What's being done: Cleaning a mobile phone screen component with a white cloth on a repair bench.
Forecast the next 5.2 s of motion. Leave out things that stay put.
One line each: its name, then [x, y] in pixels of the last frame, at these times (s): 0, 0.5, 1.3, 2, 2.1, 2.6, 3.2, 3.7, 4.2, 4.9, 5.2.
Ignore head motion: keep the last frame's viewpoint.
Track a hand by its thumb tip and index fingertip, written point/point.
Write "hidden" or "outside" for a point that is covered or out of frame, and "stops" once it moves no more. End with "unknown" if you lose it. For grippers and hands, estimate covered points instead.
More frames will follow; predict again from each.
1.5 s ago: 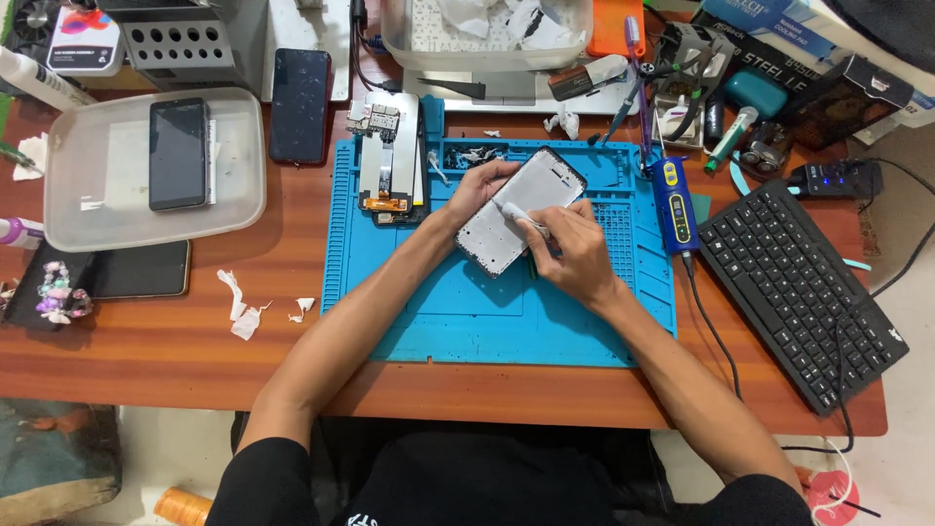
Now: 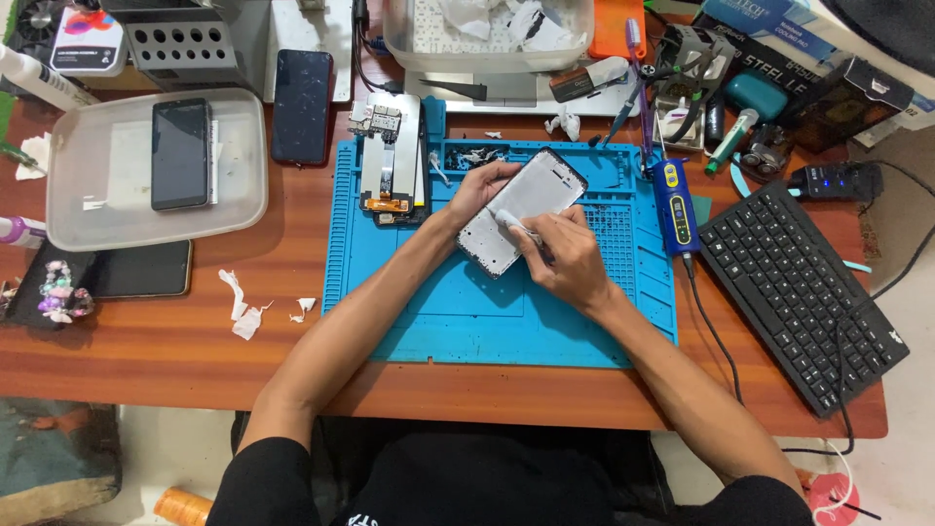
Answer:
small white cleaning cloth: [507, 221] [505, 224] [501, 228] [498, 230] [498, 230] [495, 234] [492, 239] [488, 240] [486, 243] [482, 249] [480, 251]
right hand: [510, 230]/[517, 230] [508, 234]/[513, 232] [503, 239]/[506, 237] [502, 240]/[506, 239] [502, 240]/[506, 238] [500, 242]/[503, 242] [496, 247]/[501, 247] [495, 251]/[498, 250] [493, 253]/[496, 251] [487, 257]/[492, 257] [486, 259]/[491, 257]

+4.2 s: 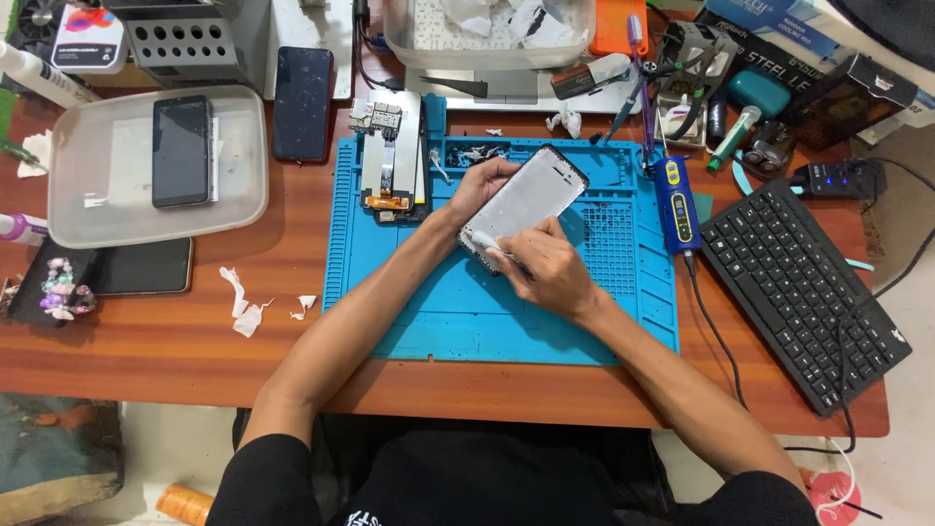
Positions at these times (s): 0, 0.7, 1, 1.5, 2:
silver phone frame with black rim: [523, 207] [522, 205] [521, 207] [521, 200] [507, 171]
small white cleaning cloth: [485, 241] [481, 247] [479, 249] [484, 247] [517, 218]
left hand: [503, 167]/[523, 170] [501, 164]/[522, 167] [501, 163]/[521, 166] [502, 163]/[523, 170] [482, 134]/[523, 136]
right hand: [492, 251]/[496, 249] [486, 255]/[491, 254] [485, 257]/[490, 255] [491, 251]/[494, 248] [522, 222]/[521, 205]

